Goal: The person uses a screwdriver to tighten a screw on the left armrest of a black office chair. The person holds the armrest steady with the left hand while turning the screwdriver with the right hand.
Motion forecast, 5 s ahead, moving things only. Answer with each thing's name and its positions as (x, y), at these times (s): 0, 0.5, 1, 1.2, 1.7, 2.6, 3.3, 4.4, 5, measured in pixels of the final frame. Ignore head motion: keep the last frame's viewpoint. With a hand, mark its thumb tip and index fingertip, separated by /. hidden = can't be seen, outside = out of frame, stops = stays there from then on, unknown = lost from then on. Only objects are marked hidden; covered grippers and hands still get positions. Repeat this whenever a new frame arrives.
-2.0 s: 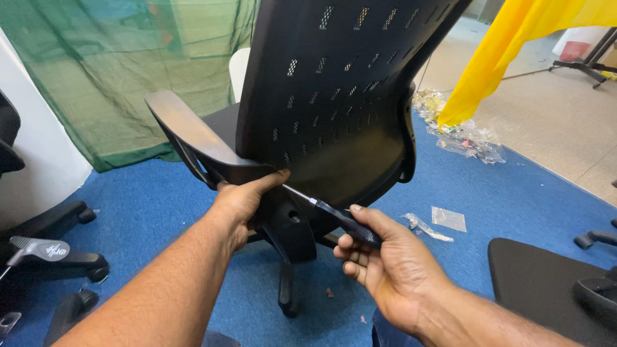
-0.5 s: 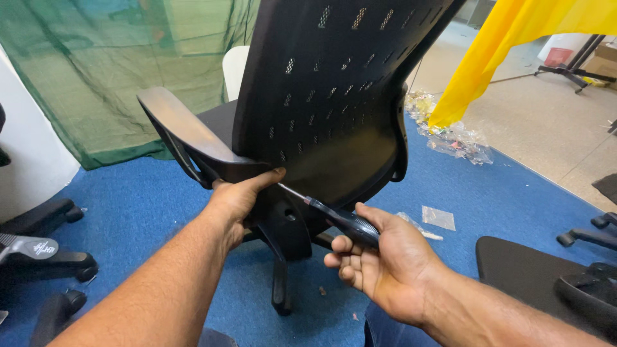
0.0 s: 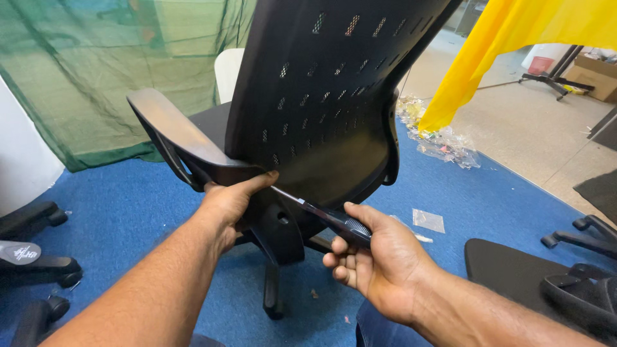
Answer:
black-handled screwdriver: (326, 216) (323, 217) (329, 208) (329, 210) (331, 209) (327, 211) (326, 212) (323, 211) (321, 202)
right hand: (351, 206)/(335, 225) (348, 203)/(337, 228) (374, 175)/(337, 210) (370, 185)/(340, 214) (376, 183)/(343, 214) (365, 186)/(337, 217) (351, 195)/(341, 220) (341, 201)/(334, 216) (345, 190)/(332, 196)

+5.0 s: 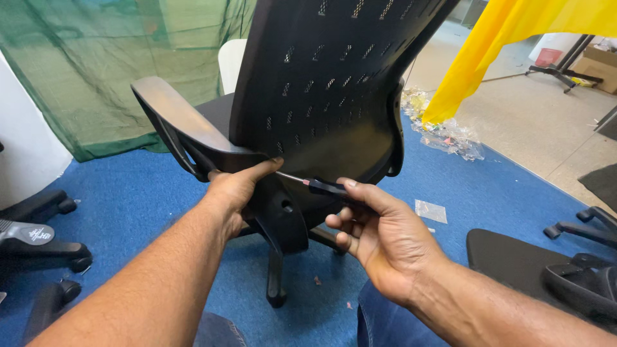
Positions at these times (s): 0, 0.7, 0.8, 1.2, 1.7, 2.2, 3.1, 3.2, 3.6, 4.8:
black-handled screwdriver: (328, 189) (327, 199) (326, 200) (326, 204) (327, 205) (328, 202) stops
left hand: (279, 160)/(232, 171) (279, 160)/(232, 173) (279, 161)/(231, 172) (280, 161)/(258, 162) (278, 161)/(241, 165) (278, 160)/(243, 166) (280, 160)/(235, 169) stops
right hand: (352, 177)/(338, 184) (357, 180)/(331, 207) (350, 187)/(337, 205) (360, 191)/(336, 216) (349, 191)/(327, 216) (363, 188)/(337, 218) (347, 192)/(341, 209) (355, 185)/(344, 203) (352, 187)/(344, 206) (350, 191)/(352, 206)

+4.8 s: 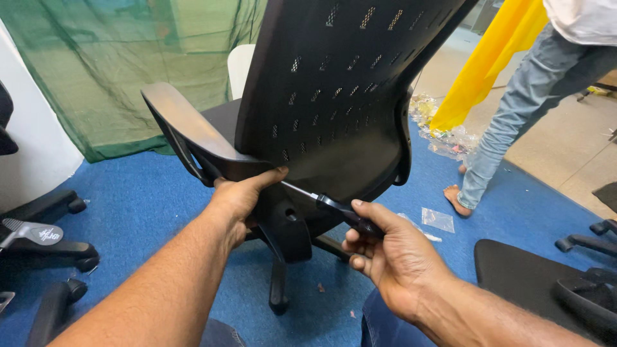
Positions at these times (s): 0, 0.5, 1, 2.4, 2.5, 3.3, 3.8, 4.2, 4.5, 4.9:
black-handled screwdriver: (335, 207) (334, 210) (336, 210) (323, 212) (322, 211) (281, 230) (284, 231) (280, 235) (270, 247) (267, 260)
black office chair with perforated backrest: (323, 132) (322, 132) (323, 131) (313, 137) (313, 136) (270, 151) (269, 153) (255, 163) (233, 175) (215, 180)
left hand: (284, 170)/(241, 177) (284, 168)/(243, 176) (287, 168)/(245, 174) (271, 175)/(253, 178) (270, 175)/(255, 178) (217, 196)/(208, 199) (208, 202)/(197, 190) (207, 203)/(187, 197) (187, 229)/(159, 224) (168, 241)/(151, 247)
right hand: (358, 202)/(360, 217) (364, 194)/(356, 221) (364, 201)/(361, 222) (351, 202)/(345, 225) (349, 203)/(343, 226) (313, 210)/(298, 235) (315, 211)/(293, 230) (305, 215)/(296, 246) (294, 222)/(285, 250) (291, 224)/(276, 274)

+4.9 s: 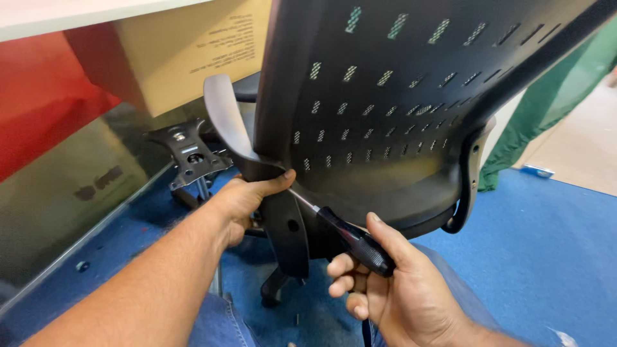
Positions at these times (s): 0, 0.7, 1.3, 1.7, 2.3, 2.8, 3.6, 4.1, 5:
black-handled screwdriver: (339, 227) (341, 220) (343, 237) (338, 246) (342, 246) (343, 242) (343, 223) (349, 235) (354, 229)
black office chair with perforated backrest: (347, 154) (347, 151) (353, 153) (350, 153) (356, 152) (352, 151) (355, 148) (355, 151) (360, 150)
left hand: (292, 173)/(285, 176) (295, 173)/(289, 176) (289, 183)/(297, 185) (290, 187)/(290, 182) (305, 187)/(292, 170) (302, 183)/(292, 169) (314, 172)/(298, 175) (320, 173)/(309, 172) (327, 172)/(312, 169)
right hand: (376, 213)/(340, 243) (361, 219)/(342, 217) (366, 230)/(327, 236) (355, 242)/(332, 235) (335, 272)/(341, 236) (335, 275)/(342, 226) (341, 227)/(331, 219) (364, 236)/(349, 221) (357, 255)/(363, 232)

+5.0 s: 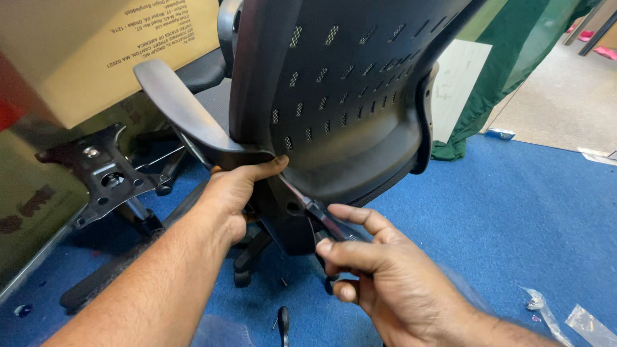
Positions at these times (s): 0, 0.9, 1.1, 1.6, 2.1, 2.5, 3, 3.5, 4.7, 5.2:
black-handled screwdriver: (323, 215) (330, 206) (325, 204) (325, 207) (332, 198) (329, 203) (326, 207) (320, 229) (319, 232) (328, 229)
black office chair with perforated backrest: (318, 130) (313, 128) (313, 127) (312, 126) (312, 126) (313, 127) (307, 129) (300, 131) (295, 135) (305, 131)
left hand: (287, 158)/(271, 158) (280, 158)/(252, 159) (280, 156)/(257, 159) (279, 157)/(251, 163) (281, 156)/(256, 162) (281, 158)/(254, 161) (277, 161)/(258, 163) (266, 168)/(251, 171) (259, 173)/(252, 175) (267, 167)/(243, 171)
right hand: (329, 242)/(333, 216) (371, 182)/(327, 215) (350, 198)/(324, 211) (349, 197)/(328, 216) (373, 175)/(335, 203) (354, 200)/(337, 206) (356, 203)/(331, 206) (349, 231)/(330, 229) (344, 231)/(327, 230) (356, 222)/(329, 237)

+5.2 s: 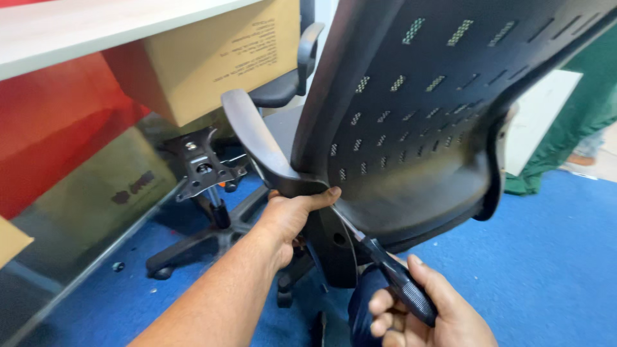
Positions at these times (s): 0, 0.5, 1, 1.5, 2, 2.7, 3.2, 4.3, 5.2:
black-handled screwdriver: (384, 262) (401, 261) (392, 263) (382, 265) (404, 249) (404, 255) (394, 252) (408, 258) (403, 256)
black office chair with perforated backrest: (378, 164) (388, 167) (392, 162) (387, 159) (389, 157) (389, 161) stops
left hand: (338, 192)/(312, 190) (351, 194)/(336, 189) (342, 196)/(340, 189) (350, 191)/(325, 183) (353, 186)/(333, 187) (358, 191)/(341, 190) (360, 188)/(336, 179) (362, 186)/(325, 183) (360, 186)/(330, 181)
right hand: (415, 262)/(384, 271) (429, 268)/(406, 256) (413, 268)/(397, 269) (403, 258)/(379, 277) (450, 247)/(399, 249) (440, 239)/(399, 258) (414, 263)/(407, 262) (433, 257)/(407, 252) (449, 252)/(404, 270)

